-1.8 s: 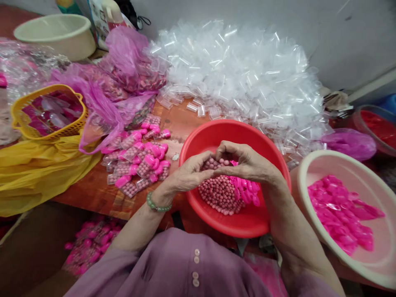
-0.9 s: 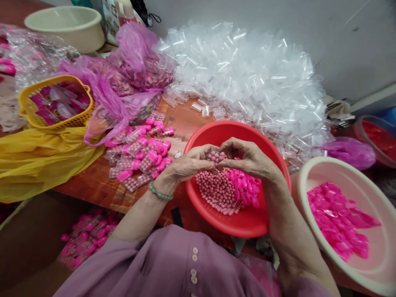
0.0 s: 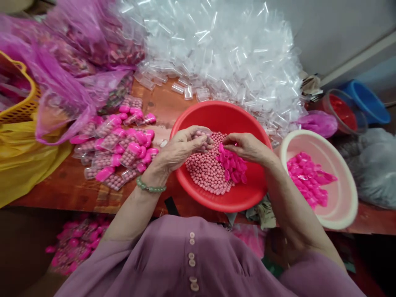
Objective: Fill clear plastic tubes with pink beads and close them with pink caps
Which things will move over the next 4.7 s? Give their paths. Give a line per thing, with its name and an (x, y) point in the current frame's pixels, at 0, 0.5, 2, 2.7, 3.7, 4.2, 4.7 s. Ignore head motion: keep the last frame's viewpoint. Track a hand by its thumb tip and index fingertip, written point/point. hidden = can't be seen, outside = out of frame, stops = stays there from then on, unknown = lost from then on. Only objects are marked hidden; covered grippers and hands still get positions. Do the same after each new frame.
clear plastic tube of pink beads: (202, 139) (203, 138) (201, 140) (200, 139) (198, 144) (199, 148) (192, 140)
pink plastic cap: (230, 148) (220, 145) (217, 122) (204, 131) (201, 131) (200, 137) (195, 126)
left hand: (211, 138)/(212, 134) (214, 140)/(212, 137) (215, 140)/(213, 139) (213, 140)/(213, 142) (201, 117)/(213, 134) (201, 126)/(204, 134) (192, 112)/(207, 131)
right hand: (225, 147)/(223, 148) (219, 155)/(218, 156) (220, 123)/(218, 116) (202, 148)/(201, 125) (196, 150)/(198, 118) (196, 152)/(194, 122) (202, 144)/(203, 109)

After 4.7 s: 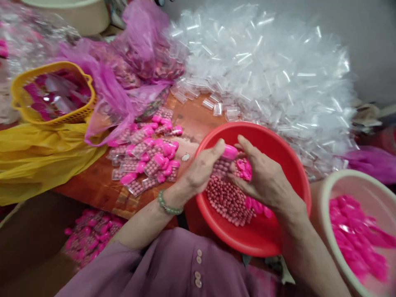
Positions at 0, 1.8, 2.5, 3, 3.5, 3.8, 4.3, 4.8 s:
clear plastic tube: hidden (242, 111) (254, 145) (228, 153) (230, 167) (231, 177) (234, 202) (260, 191)
clear plastic tube: hidden (228, 103) (238, 156) (231, 143) (231, 143) (231, 147) (234, 165) (239, 168)
left hand: (229, 139)/(240, 159) (229, 102)/(228, 106) (249, 165)/(252, 159) (230, 145)/(234, 140) (236, 152)/(240, 134) (238, 160)/(240, 141) (232, 170)/(240, 163) (266, 201)/(286, 181)
right hand: (231, 170)/(241, 136) (246, 105)/(245, 108) (259, 147)/(250, 131) (230, 154)/(227, 153) (208, 171)/(213, 174) (221, 201)/(219, 207) (235, 215)/(222, 199) (260, 207)/(253, 196)

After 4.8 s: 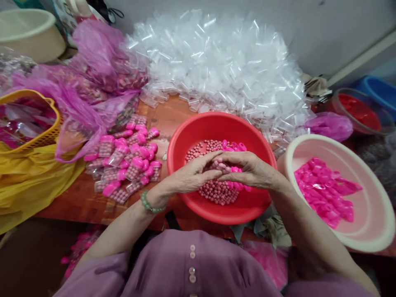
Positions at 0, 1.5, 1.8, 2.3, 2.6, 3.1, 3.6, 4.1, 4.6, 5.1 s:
clear plastic tube: (219, 166) (209, 156) (212, 160) (206, 155) (204, 152) (203, 157) (197, 149) (197, 149) (198, 150) (199, 154)
pink plastic cap: hidden hidden (221, 159) (222, 148) (218, 155) (214, 163) (205, 164) (215, 159) (213, 150) (214, 137)
left hand: (224, 173)/(237, 152) (220, 164)/(221, 158) (222, 166)/(220, 160) (216, 169)/(218, 155) (214, 163)/(214, 151) (217, 168)/(216, 161) (211, 157)/(211, 152) (186, 127)/(205, 143) (207, 162)/(212, 150) (204, 157)/(212, 151)
right hand: (220, 179)/(216, 172) (227, 148)/(225, 146) (223, 160)/(222, 158) (227, 150)/(225, 148) (227, 160)/(225, 155) (218, 168)/(218, 161) (205, 161)/(208, 151) (217, 158)/(221, 153) (211, 154)/(206, 143) (216, 142)/(213, 131)

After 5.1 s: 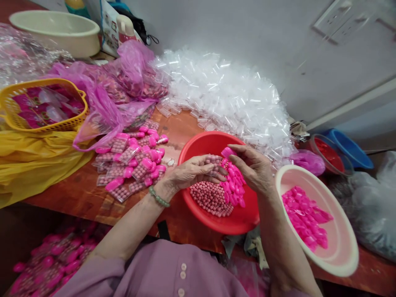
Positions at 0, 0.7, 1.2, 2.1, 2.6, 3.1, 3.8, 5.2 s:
pink plastic cap: (227, 153) (223, 153) (222, 160) (221, 157) (227, 148) (227, 152) (220, 154) (221, 156)
left hand: (218, 167)/(223, 164) (218, 165)/(221, 164) (219, 180)/(223, 172) (219, 176)/(222, 171) (218, 168)/(223, 165) (228, 172)/(229, 168) (228, 170)/(225, 167) unknown
right hand: (228, 157)/(227, 147) (228, 154)/(219, 149) (225, 162)/(216, 160) (224, 159)/(216, 156) (229, 150)/(223, 144) (230, 155)/(227, 145) (222, 157)/(220, 148) (222, 158)/(221, 151)

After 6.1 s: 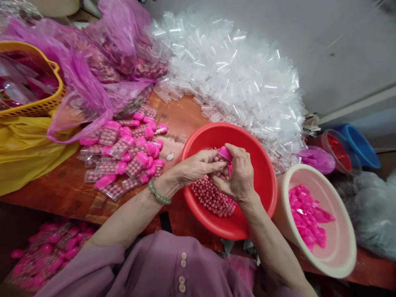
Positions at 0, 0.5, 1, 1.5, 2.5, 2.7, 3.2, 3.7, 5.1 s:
clear plastic tube: (221, 163) (218, 165) (212, 173) (255, 150) (209, 167) (211, 168) (209, 167) hidden hidden
pink plastic cap: (225, 153) (224, 152) (216, 161) (271, 143) (214, 156) (215, 157) (213, 153) hidden hidden
left hand: (235, 166)/(226, 167) (224, 141)/(230, 159) (225, 145)/(226, 153) (210, 133)/(227, 155) (219, 142)/(225, 151) (218, 144)/(223, 148) (212, 140)/(219, 155) (149, 132)/(143, 125) (188, 161)/(192, 140)
right hand: (211, 169)/(222, 144) (210, 169)/(221, 144) (206, 177)/(213, 152) (224, 158)/(255, 133) (206, 171)/(211, 149) (204, 171)/(210, 149) (201, 174)/(213, 139) (221, 170)/(219, 161) (195, 187)/(192, 185)

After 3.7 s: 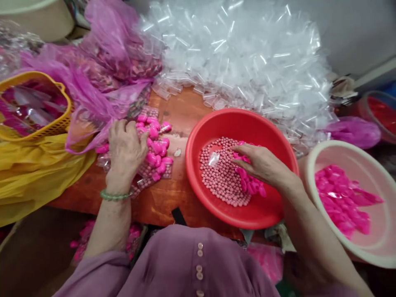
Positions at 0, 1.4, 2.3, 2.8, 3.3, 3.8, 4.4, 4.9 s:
clear plastic tube: (214, 159) (214, 162) (230, 175) (234, 168) (234, 168) (230, 160) (222, 158) (225, 159)
pink plastic cap: hidden hidden hidden hidden hidden (260, 134) (237, 149) (249, 155)
left hand: (151, 132)/(145, 126) (193, 155)/(195, 132) (223, 178)/(228, 169) (235, 176)/(238, 170) (236, 173)/(237, 172) (236, 168)/(233, 167) (234, 163)/(228, 165) (234, 166)/(232, 163)
right hand: (230, 160)/(227, 150) (206, 180)/(203, 178) (228, 170)/(220, 169) (234, 159)/(230, 155) (235, 150)/(232, 146) (249, 144)/(245, 138) (242, 152)/(231, 155) (254, 161)/(243, 152)

